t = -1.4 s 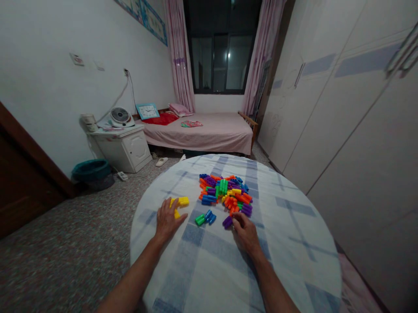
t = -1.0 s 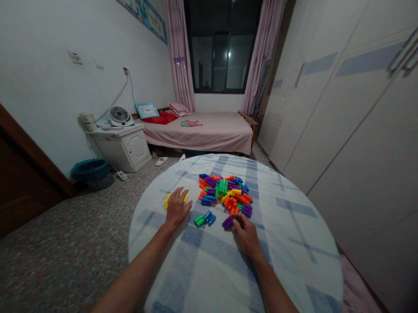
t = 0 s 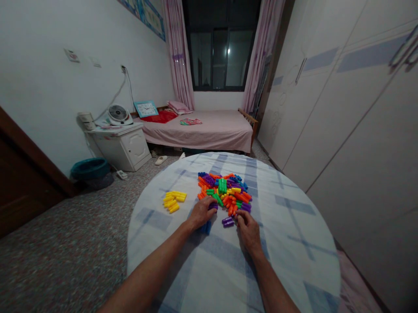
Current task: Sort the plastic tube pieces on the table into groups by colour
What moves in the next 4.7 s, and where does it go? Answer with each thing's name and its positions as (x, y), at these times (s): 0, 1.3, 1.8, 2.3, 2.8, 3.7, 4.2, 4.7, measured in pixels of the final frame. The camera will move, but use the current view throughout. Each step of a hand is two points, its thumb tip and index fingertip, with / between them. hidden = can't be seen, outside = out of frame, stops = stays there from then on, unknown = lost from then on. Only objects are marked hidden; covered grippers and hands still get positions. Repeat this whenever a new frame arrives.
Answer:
purple tube piece: (228, 222) (206, 210) (191, 241) (194, 206) (184, 181) (180, 184) stops
green tube piece: hidden hidden (195, 224) (200, 209) (197, 213) stops
purple tube piece: hidden hidden hidden hidden (209, 182) (212, 180) (196, 176) (184, 182)
left hand: (215, 209)/(218, 204) (209, 214)/(213, 206) (191, 243)/(198, 234) (196, 208)/(199, 203) (185, 184)/(186, 181) (210, 183)/(213, 180) (196, 179)/(200, 176) (199, 192)/(199, 189)

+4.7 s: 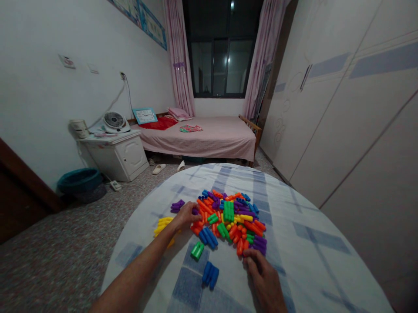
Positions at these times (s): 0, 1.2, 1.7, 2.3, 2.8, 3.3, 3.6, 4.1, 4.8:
small purple tube piece: (195, 211) (186, 198) (186, 198) (186, 198) (186, 198) hidden hidden hidden hidden
purple tube piece: hidden (216, 201) (219, 199) (220, 198) (221, 196) (190, 188) (200, 197) (175, 204) (176, 195)
yellow tube piece: hidden hidden hidden hidden hidden (197, 189) (215, 212) stops
left hand: (199, 217)/(200, 212) (212, 205)/(212, 193) (219, 208)/(219, 196) (218, 205)/(222, 195) (220, 201)/(222, 193) (196, 193)/(196, 186) (202, 201)/(203, 193) (179, 214)/(177, 195) (210, 198)/(211, 193)

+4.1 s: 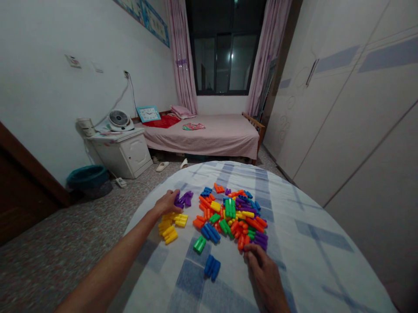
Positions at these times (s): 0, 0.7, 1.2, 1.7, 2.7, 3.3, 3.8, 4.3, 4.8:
green tube piece: (200, 244) (200, 244) (200, 244) (204, 240) (210, 249) stops
blue tube piece: (212, 267) (212, 267) (212, 267) (221, 261) (226, 245) (220, 245) (224, 253) (224, 246) (225, 234)
blue tube piece: (211, 232) (211, 232) (211, 232) (211, 232) (224, 233) (221, 231) (221, 231) (224, 229) (227, 227)
purple tube piece: (178, 201) (180, 192) stops
left hand: (183, 210)/(180, 192) (213, 195)/(213, 190) (218, 211)/(218, 202) (219, 265)/(217, 241) (225, 251)/(226, 240) (210, 244)/(216, 232) (216, 245)/(220, 234) (221, 253)/(228, 232) (227, 243)/(226, 230)
right hand: (248, 253)/(243, 252) (248, 252)/(243, 251) (249, 252)/(243, 252) (251, 253)/(245, 246) (243, 232)/(243, 218) (266, 249)/(267, 236) (267, 249)/(260, 238) stops

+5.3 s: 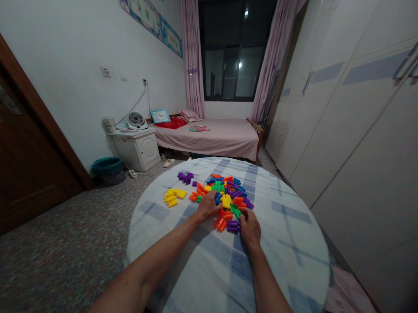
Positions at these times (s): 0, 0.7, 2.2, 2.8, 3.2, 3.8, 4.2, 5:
blue tube piece: (217, 199) hidden (178, 218) (172, 230) (172, 230) (179, 226) (176, 223) (170, 218)
blue tube piece: (218, 197) hidden (180, 214) (175, 218) (175, 218) (182, 220) (178, 216) (171, 210)
left hand: (220, 203)/(218, 196) (227, 208)/(225, 199) (177, 221)/(182, 210) (173, 200)/(168, 192) (185, 202)/(179, 187) (183, 228)/(187, 210) (183, 215)/(184, 205) (205, 189)/(206, 186)

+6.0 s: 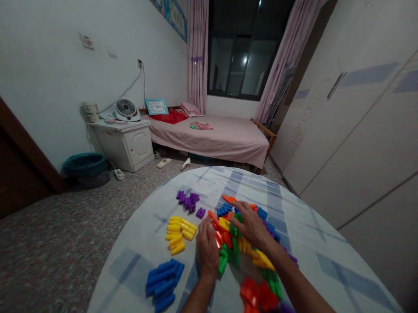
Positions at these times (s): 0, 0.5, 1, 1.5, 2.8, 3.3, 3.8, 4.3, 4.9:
blue tube piece: (224, 210) (219, 210) (225, 210) (223, 211) (297, 223) (297, 223) (297, 223) (297, 223) hidden
blue tube piece: hidden hidden (261, 213) (261, 213) (261, 211) (286, 207) (286, 214) (287, 224) (287, 224)
blue tube piece: hidden hidden hidden hidden (234, 212) (234, 212) (234, 212) (231, 212) (276, 213)
right hand: (234, 217)/(229, 204) (221, 215)/(220, 206) (226, 217)/(225, 206) (226, 217)/(223, 209) (257, 216)/(254, 204) (280, 210)/(278, 203) (262, 211)/(260, 204) (232, 217)/(229, 210) (272, 215)/(267, 211)

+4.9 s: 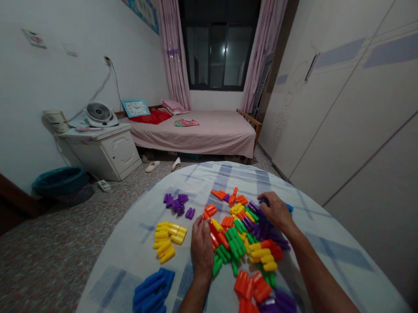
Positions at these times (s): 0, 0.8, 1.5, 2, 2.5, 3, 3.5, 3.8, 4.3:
blue tube piece: (265, 202) (283, 214) (288, 214) (289, 212) (291, 216) stops
small purple tube piece: (227, 197) (227, 197) (227, 197) (227, 197) (227, 198) (221, 194) (209, 197) (201, 200) (187, 204)
right hand: (262, 204)/(257, 201) (276, 215)/(275, 212) (281, 214)/(286, 205) (283, 211)/(286, 202) (228, 203)/(227, 196) (222, 198)/(221, 190) (204, 212)/(204, 211) (193, 212)/(197, 218) (230, 212)/(227, 212)

